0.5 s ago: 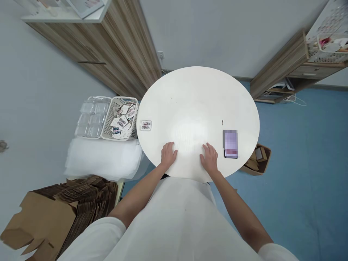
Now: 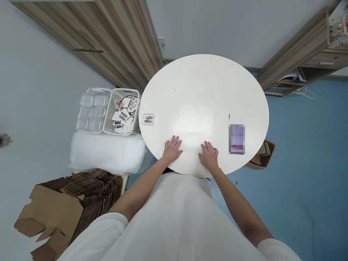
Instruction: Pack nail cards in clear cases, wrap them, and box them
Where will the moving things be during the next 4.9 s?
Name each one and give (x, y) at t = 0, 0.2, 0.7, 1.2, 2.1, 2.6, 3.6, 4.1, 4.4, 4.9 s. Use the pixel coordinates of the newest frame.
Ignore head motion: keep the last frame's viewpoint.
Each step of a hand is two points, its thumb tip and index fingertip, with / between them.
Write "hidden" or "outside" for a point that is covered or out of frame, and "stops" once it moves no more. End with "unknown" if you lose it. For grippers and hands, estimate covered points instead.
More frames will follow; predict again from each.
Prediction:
clear case with nail card: (148, 119) (148, 119) (148, 119) (149, 120) (190, 148) (193, 157) (188, 157) (189, 160) (189, 164) (190, 157)
left hand: (182, 151)/(184, 142) (182, 152)/(183, 143) (151, 135)/(146, 125) (148, 130)/(144, 121) (182, 157)/(184, 148) (184, 165)/(187, 157) (183, 167)/(189, 157) (181, 165)/(185, 163) (181, 167)/(185, 165) (184, 157)/(187, 156)
right hand: (201, 154)/(201, 146) (201, 155)/(202, 146) (162, 141)/(164, 133) (146, 129)/(152, 121) (196, 159)/(195, 152) (199, 167)/(195, 161) (193, 164)/(189, 159) (193, 173)/(192, 160) (196, 171)/(193, 164) (198, 158)/(196, 154)

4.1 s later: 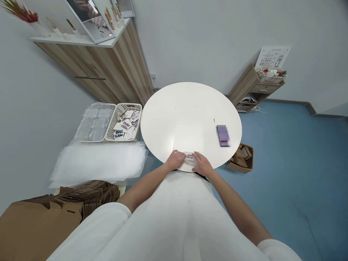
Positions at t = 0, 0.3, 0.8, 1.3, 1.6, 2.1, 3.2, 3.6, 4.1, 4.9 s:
left hand: (183, 160)/(186, 159) (183, 162)/(186, 160) (185, 152)/(187, 152) (180, 147)/(181, 149) (180, 148)/(182, 145) (185, 159)/(188, 149) (177, 149)/(178, 148) (175, 147)/(171, 149) (177, 148)/(176, 141) (185, 163)/(189, 154)
right hand: (194, 168)/(192, 155) (197, 164)/(193, 159) (196, 152)/(194, 150) (197, 148)/(194, 148) (198, 149)/(194, 146) (192, 159)/(191, 152) (192, 150)/(191, 148) (195, 149)/(192, 146) (202, 154)/(204, 150) (195, 151)/(199, 148)

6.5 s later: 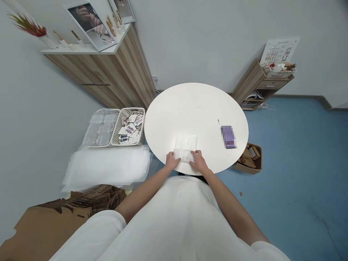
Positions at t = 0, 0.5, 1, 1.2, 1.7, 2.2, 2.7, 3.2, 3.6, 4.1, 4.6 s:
left hand: (180, 159)/(174, 153) (178, 160)/(178, 159) (187, 161)/(186, 161) (187, 166)/(189, 163) (185, 163)/(188, 159) (187, 164)/(190, 157) (187, 171)/(188, 158) (184, 163)/(187, 159) (183, 154)/(181, 150) (182, 152)/(180, 152) (180, 153)/(176, 151)
right hand: (191, 163)/(191, 152) (191, 163)/(191, 153) (187, 162)/(188, 157) (190, 162)/(189, 156) (191, 158)/(189, 154) (188, 167)/(187, 155) (191, 169)/(187, 160) (192, 166)/(187, 159) (191, 154)/(191, 153) (190, 151)/(192, 149) (193, 155)/(194, 149)

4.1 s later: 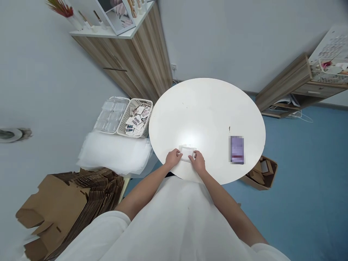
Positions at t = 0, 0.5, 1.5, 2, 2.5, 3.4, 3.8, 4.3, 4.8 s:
white foam wrap sheet: (188, 154) (187, 154) (159, 125) stops
brown cardboard mailer box: (54, 210) (54, 210) (54, 210) (54, 210) (54, 210) (58, 210) (63, 206) (44, 214) (46, 215)
left hand: (182, 154)/(180, 154) (179, 155)/(176, 151) (156, 134)/(154, 127) (156, 133)/(153, 124) (154, 145)/(154, 138) (73, 218)/(72, 212) (76, 224)/(77, 219) (51, 238)/(63, 231) (45, 249)/(58, 241)
right hand: (190, 156)/(193, 153) (192, 161)/(195, 154) (159, 132)/(164, 126) (158, 130)/(164, 124) (165, 140)/(168, 135) (83, 199)/(79, 192) (82, 197)/(78, 189) (65, 221)/(79, 213) (61, 198)/(72, 185)

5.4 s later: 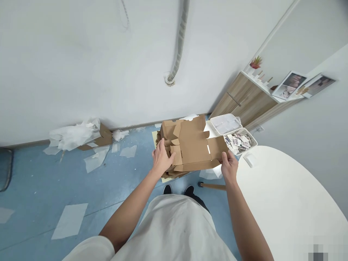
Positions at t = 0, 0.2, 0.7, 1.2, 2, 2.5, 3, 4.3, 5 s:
brown cardboard mailer box: (195, 145) (206, 146) (258, 180) (280, 219) (269, 210) (269, 210) (265, 208) (258, 204) (258, 205)
left hand: (174, 153)/(165, 139) (182, 156)/(179, 142) (238, 173)/(240, 160) (268, 198)/(270, 187) (258, 192)/(260, 184) (252, 211)/(262, 206) (256, 208)/(272, 202) (244, 190)/(246, 183) (251, 195)/(250, 192)
right hand: (224, 153)/(220, 155) (239, 162)/(235, 165) (301, 220)/(288, 211) outside/(309, 255) (285, 246)/(293, 250) (298, 234)/(302, 237) (295, 223)/(290, 219) (257, 223)/(271, 213) (251, 220)/(268, 210)

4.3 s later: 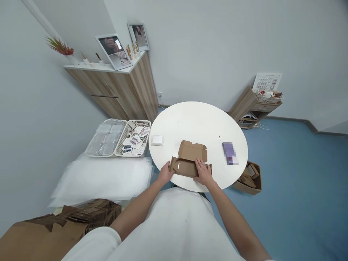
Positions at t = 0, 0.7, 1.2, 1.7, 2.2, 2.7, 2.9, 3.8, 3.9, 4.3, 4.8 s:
brown cardboard mailer box: (190, 161) (190, 163) (189, 164) (188, 163) (189, 163) (188, 163) (189, 164) (199, 151) (200, 149) (201, 148) (202, 146)
left hand: (172, 171)/(170, 162) (177, 169)/(176, 166) (173, 170)/(174, 167) (178, 182)/(180, 158) (179, 180)/(180, 158) (179, 181)/(180, 158) (180, 182)/(181, 159) (190, 169)/(188, 159) (191, 167)/(190, 156) (192, 167)/(189, 155) (185, 162)/(182, 156)
right hand: (196, 179)/(195, 161) (192, 184)/(192, 163) (192, 186)/(191, 163) (192, 185)/(191, 162) (205, 170)/(209, 167) (198, 174)/(199, 172) (199, 175)/(200, 173) (210, 166)/(209, 161) (211, 165)/(210, 159) (212, 166)/(212, 160) (214, 162)/(214, 157)

